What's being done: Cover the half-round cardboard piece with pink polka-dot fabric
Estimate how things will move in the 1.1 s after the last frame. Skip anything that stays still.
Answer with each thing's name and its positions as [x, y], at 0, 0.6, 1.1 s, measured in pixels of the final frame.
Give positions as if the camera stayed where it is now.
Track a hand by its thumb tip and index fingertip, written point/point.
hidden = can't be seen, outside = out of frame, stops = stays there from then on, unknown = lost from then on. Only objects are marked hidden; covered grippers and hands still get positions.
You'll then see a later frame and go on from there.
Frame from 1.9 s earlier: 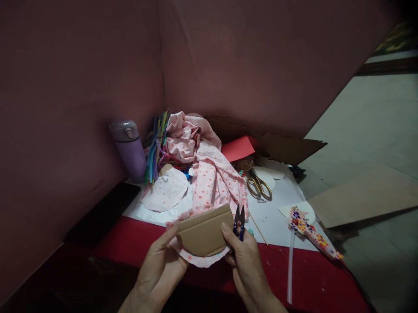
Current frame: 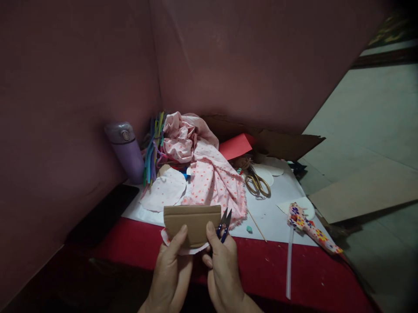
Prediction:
half-round cardboard with pink polka-dot fabric backing: [192, 227] [168, 220] [147, 231]
small dark thread snips: [223, 227] [221, 231] [200, 263]
left hand: [188, 228]/[181, 210] [167, 219]/[160, 202] [142, 228]/[139, 211]
right hand: [208, 221]/[208, 223] [205, 225]/[204, 228] [200, 235]/[185, 258]

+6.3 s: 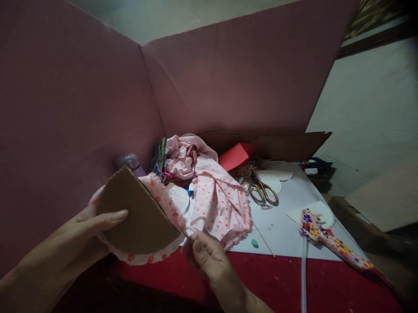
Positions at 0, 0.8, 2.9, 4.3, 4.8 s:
half-round cardboard with pink polka-dot fabric backing: [136, 217] [135, 217] [173, 227] [182, 271] [173, 211]
small dark thread snips: [192, 243] [194, 244] [216, 227] [289, 260] [244, 223]
left hand: [129, 221]/[128, 189] [131, 220]/[128, 192] [164, 219]/[166, 188] unknown
right hand: [194, 237]/[191, 258] [199, 239]/[190, 260] [218, 232]/[200, 228] [236, 254]/[241, 238] [199, 238]/[213, 223]

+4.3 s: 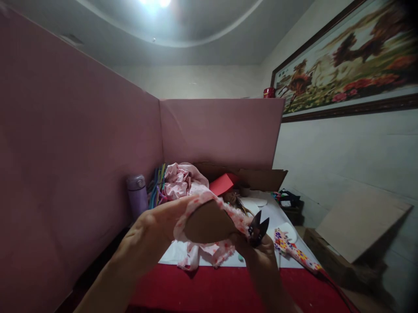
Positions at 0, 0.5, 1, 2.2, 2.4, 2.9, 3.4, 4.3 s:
half-round cardboard with pink polka-dot fabric backing: [209, 222] [195, 205] [184, 188] [199, 193] [199, 193] [203, 193] [204, 196] [202, 198]
small dark thread snips: [257, 231] [234, 215] [224, 237] [227, 222] stops
left hand: [149, 212]/[195, 194] [198, 219]/[192, 200] [186, 189]/[184, 176] [201, 186]/[193, 175] [203, 185]/[196, 176] [208, 187]/[199, 176] [208, 193]/[201, 180] [206, 191]/[199, 180]
right hand: [230, 233]/[232, 226] [209, 223]/[215, 220] [232, 225]/[214, 238] [232, 219]/[221, 235] [233, 221]/[220, 236] [234, 224]/[225, 239] [235, 220]/[228, 239] [235, 222]/[222, 237]

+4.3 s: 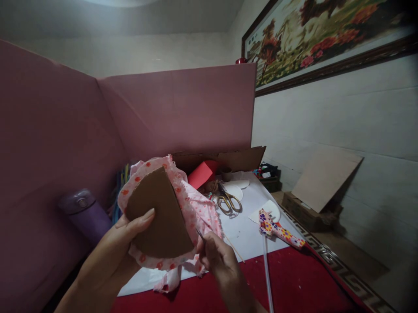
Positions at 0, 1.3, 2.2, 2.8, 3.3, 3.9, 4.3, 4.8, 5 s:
half-round cardboard with pink polka-dot fabric backing: [160, 215] [162, 218] [161, 219] [162, 222] [166, 224] [167, 224] [162, 216] [166, 219] [168, 219]
small dark thread snips: [203, 238] [198, 239] [201, 241] [200, 240] [202, 236] [202, 234] [202, 232] [202, 230] [202, 229]
left hand: [160, 208]/[157, 187] [160, 213]/[158, 192] [159, 216]/[155, 194] [161, 219]/[158, 197] [166, 219]/[164, 197] [166, 220]/[163, 197] [163, 213]/[157, 192] [168, 215]/[163, 193] [168, 214]/[162, 194]
right hand: [208, 238]/[196, 258] [202, 236]/[200, 259] [204, 239]/[202, 263] [203, 239]/[204, 264] [203, 238]/[202, 258] [202, 236]/[193, 248] [205, 235]/[197, 247] [201, 233]/[204, 249] [203, 231]/[206, 251]

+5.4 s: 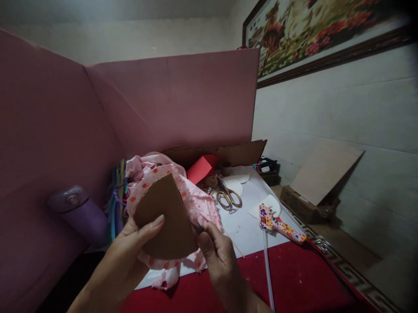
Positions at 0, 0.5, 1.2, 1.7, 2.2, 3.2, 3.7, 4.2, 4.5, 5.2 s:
half-round cardboard with pink polka-dot fabric backing: [165, 218] [168, 222] [170, 224] [171, 226] [169, 227] [171, 229] [174, 231] stops
left hand: [166, 214]/[158, 192] [171, 219]/[159, 194] [173, 225]/[174, 202] [175, 225]/[175, 202] [173, 224]/[169, 201] [175, 226]/[172, 202] [176, 227]/[175, 205] [176, 231]/[178, 213] [176, 228]/[176, 211] [178, 234]/[177, 211]

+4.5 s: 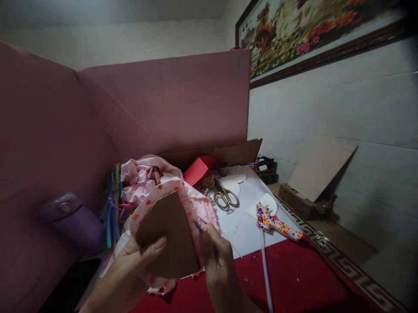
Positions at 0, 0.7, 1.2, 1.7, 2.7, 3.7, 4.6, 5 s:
small dark thread snips: [199, 229] [200, 228] [199, 229] [201, 226] [202, 226] [209, 224] [212, 250] [197, 235]
left hand: [169, 233]/[170, 215] [171, 239]/[172, 215] [173, 239]/[175, 221] [174, 238]/[176, 219] [175, 236]/[178, 218] [173, 240]/[173, 220] [160, 232]/[161, 210] [160, 224]/[157, 204]
right hand: [201, 232]/[199, 254] [203, 231]/[201, 254] [201, 230]/[192, 246] [204, 231]/[194, 241] [207, 231]/[197, 243] [209, 229]/[199, 239] [187, 260]/[206, 261] [202, 239]/[198, 255]

